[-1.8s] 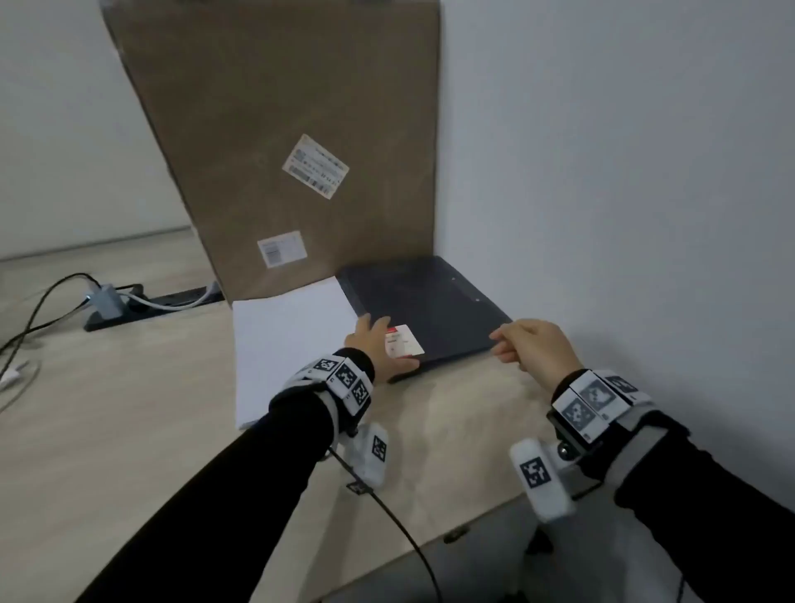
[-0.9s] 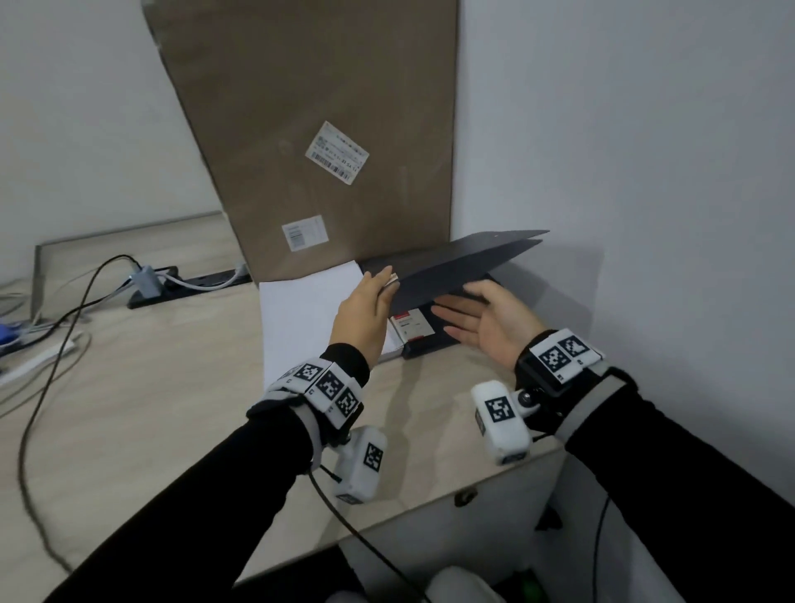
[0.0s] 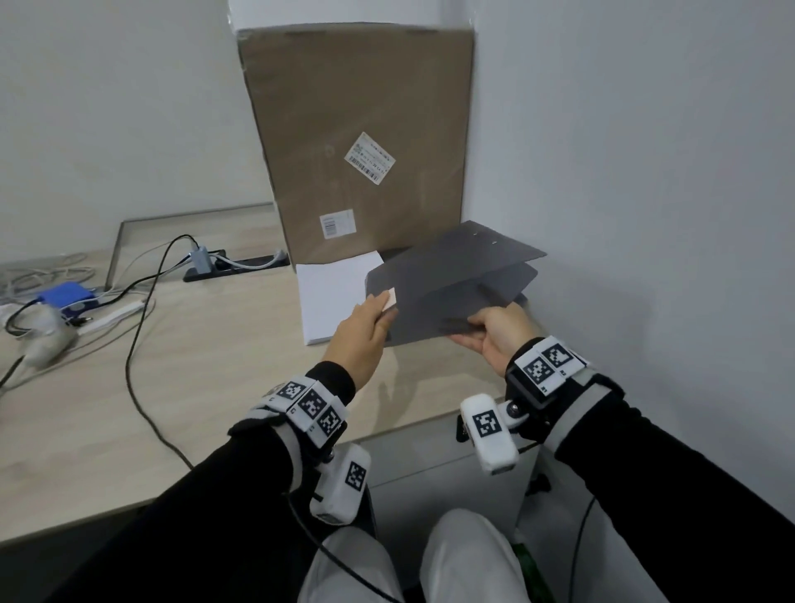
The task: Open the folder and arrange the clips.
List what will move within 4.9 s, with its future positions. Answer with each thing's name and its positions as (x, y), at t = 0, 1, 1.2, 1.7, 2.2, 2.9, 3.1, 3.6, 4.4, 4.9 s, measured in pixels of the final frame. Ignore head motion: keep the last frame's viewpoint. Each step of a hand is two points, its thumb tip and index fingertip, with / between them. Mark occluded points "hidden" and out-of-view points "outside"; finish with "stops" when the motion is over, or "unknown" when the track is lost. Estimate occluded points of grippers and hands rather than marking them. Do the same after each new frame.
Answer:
translucent gray clip folder: (450, 283) (417, 353) (414, 367) (388, 420) (379, 435) (371, 461) stops
left hand: (391, 308)/(395, 292) (227, 386)/(201, 370) (227, 414)/(225, 397) (380, 400)/(379, 370) (411, 430)/(402, 387) (383, 385)/(376, 359) (378, 388)/(370, 356) stops
right hand: (471, 323)/(468, 295) (522, 396)/(522, 370) (521, 404)/(522, 386) (506, 442)/(498, 429) (550, 416)/(543, 432) (416, 357)/(408, 350) (393, 366)/(393, 338) (379, 374)/(385, 340) (447, 337)/(432, 313) (439, 355)/(442, 321)

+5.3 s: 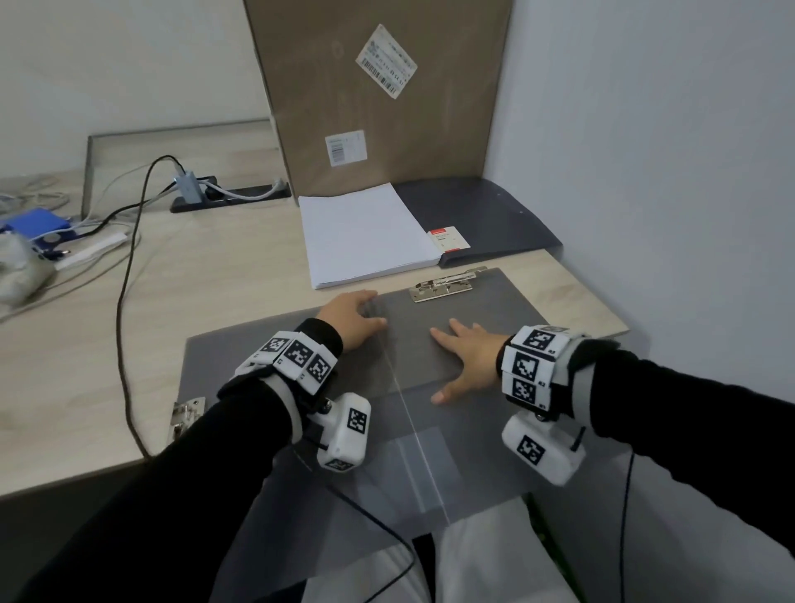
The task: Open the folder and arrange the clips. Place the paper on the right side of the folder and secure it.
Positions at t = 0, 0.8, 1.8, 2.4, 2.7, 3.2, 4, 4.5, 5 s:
translucent gray clip folder: (402, 395) (490, 377) (481, 378) stops
left hand: (386, 319)/(375, 290) (312, 400)/(308, 347) (313, 449)/(310, 367) (316, 382)/(305, 389) (288, 345)/(290, 354) (286, 351)/(274, 360) (316, 259)/(318, 262) (330, 262)/(318, 269) (335, 252)/(325, 257)
right hand: (430, 400)/(432, 325) (442, 387)/(433, 317) (390, 416)/(386, 337) (391, 415)/(386, 338) (390, 415)/(385, 338) (375, 408)/(375, 335) (409, 271)/(402, 253) (392, 275)/(396, 265) (390, 279)/(398, 273)

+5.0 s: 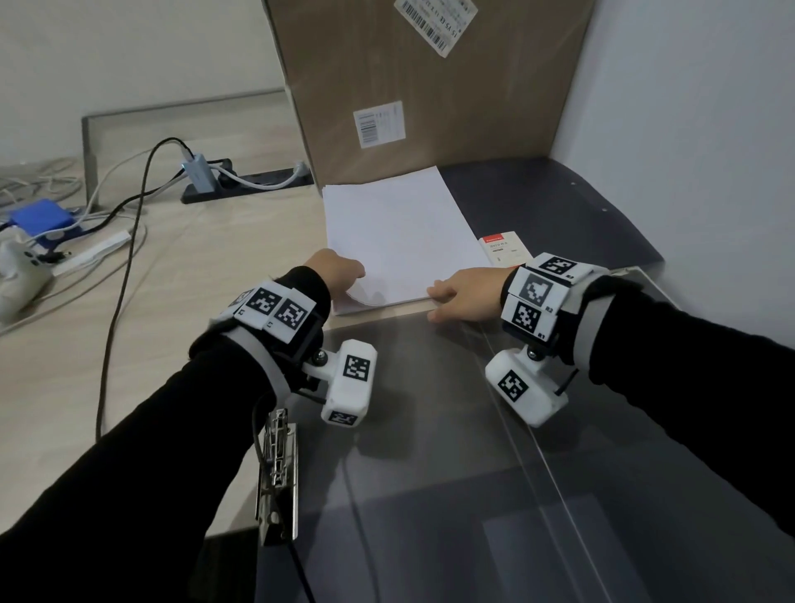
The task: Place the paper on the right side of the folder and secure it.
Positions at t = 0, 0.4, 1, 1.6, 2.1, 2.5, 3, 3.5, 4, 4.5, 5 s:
translucent gray clip folder: (532, 441) (532, 441) (532, 441) (532, 441) (532, 441) (532, 437) (446, 434) (365, 432) (376, 432) stops
bunch of white paper sheets: (397, 236) (397, 235) (387, 208) (444, 208) (420, 238) (564, 251) (536, 330) (467, 363) (471, 391) (492, 447) (495, 481)
left hand: (359, 269)/(347, 272) (351, 255)/(352, 262) (332, 245)/(341, 240) (339, 312)/(355, 297) (350, 302)/(358, 291) (412, 391)/(406, 351) (348, 448)/(357, 394) (279, 428)/(297, 398) (365, 422)/(390, 426) (380, 469)/(405, 460) (376, 469)/(385, 477)
right hand: (428, 312)/(438, 297) (428, 312)/(438, 298) (452, 243)/(451, 230) (523, 251)/(506, 217) (486, 329)/(474, 300) (637, 312)/(632, 284) (618, 394)/(603, 362) (531, 417)/(534, 391) (546, 449)/(531, 418) (612, 462)/(617, 471) (604, 479)/(623, 486)

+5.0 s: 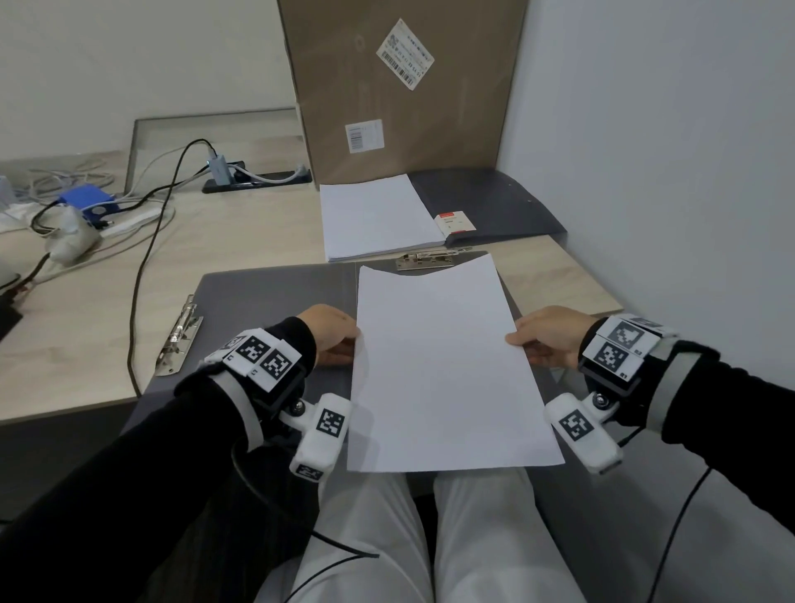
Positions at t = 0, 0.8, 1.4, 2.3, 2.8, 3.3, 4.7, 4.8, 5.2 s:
translucent gray clip folder: (360, 354) (360, 354) (360, 354) (362, 338) (359, 335) (362, 332) (364, 341) stops
bunch of white paper sheets: (441, 361) (444, 345) (441, 338) (444, 329) (437, 321) (439, 321) (437, 319) (437, 320) (447, 335)
left hand: (358, 335)/(364, 334) (360, 321)/(364, 318) (361, 317)/(365, 314) (438, 346)/(437, 310) (509, 413)/(512, 353) (538, 417)/(556, 360) (541, 401)/(565, 389) (547, 411)/(572, 385) (425, 444)/(431, 365)
right hand: (508, 343)/(515, 336) (513, 319)/(513, 312) (514, 314)/(505, 310) (537, 333)/(542, 319) (553, 362)/(552, 367) (552, 363)/(545, 368) (559, 371)/(552, 374) (557, 375)/(555, 376) (552, 369)/(544, 366)

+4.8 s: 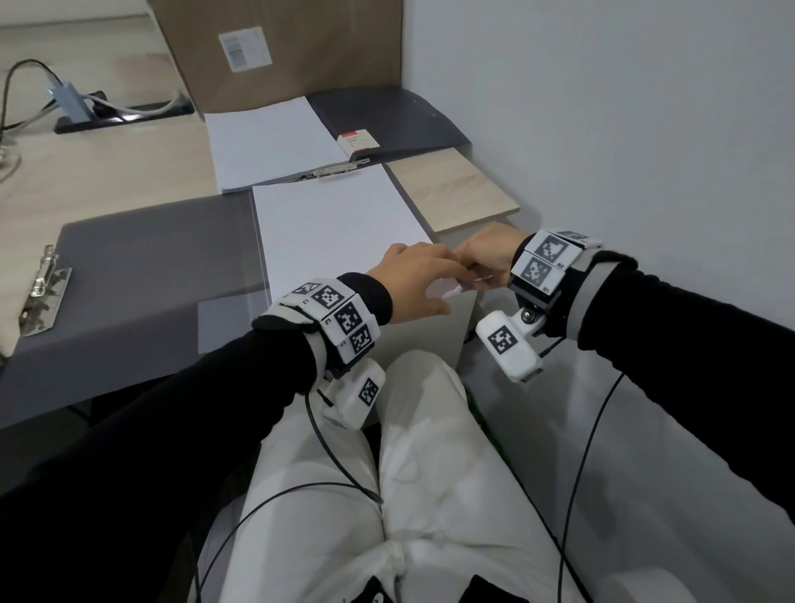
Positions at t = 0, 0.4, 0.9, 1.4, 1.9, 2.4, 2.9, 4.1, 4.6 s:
bunch of white paper sheets: (342, 236) (348, 244) (349, 245) (355, 251) stops
left hand: (450, 304)/(472, 277) (332, 348)/(335, 277) (315, 354)/(324, 292) (290, 210)/(292, 190) (292, 221)/(295, 193) (294, 229)/(296, 201) stops
right hand: (460, 272)/(457, 272) (456, 268)/(447, 265) (451, 272)/(443, 265) (359, 182)/(372, 180) (359, 167)/(360, 166) (307, 171)/(301, 158) (314, 200)/(293, 171) (320, 194)/(291, 170) (315, 193)/(290, 171)

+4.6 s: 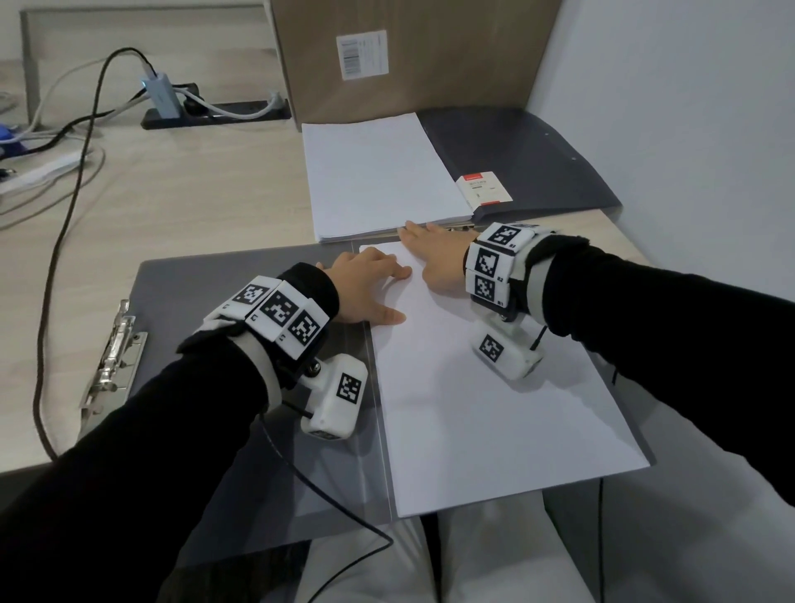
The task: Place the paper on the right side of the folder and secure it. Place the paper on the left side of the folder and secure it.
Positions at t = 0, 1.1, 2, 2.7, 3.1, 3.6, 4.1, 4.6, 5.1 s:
bunch of white paper sheets: (379, 174) (379, 174) (379, 175) (376, 162) (402, 121) (336, 146) (349, 179) (275, 316) (253, 345)
left hand: (406, 315)/(408, 267) (308, 222)/(305, 220) (326, 208)/(328, 209) (340, 172)/(338, 199) (296, 203)/(309, 179) (256, 208)/(270, 195) (179, 243)/(200, 244) (78, 361)/(90, 328) (81, 368)/(100, 340)
right hand: (435, 263)/(404, 225) (424, 224)/(415, 223) (425, 237)/(408, 234) (417, 212)/(408, 212) (460, 141)/(453, 140) (413, 193)/(399, 165) (411, 220)/(404, 207) (334, 334)/(344, 320) (311, 359)/(321, 345)

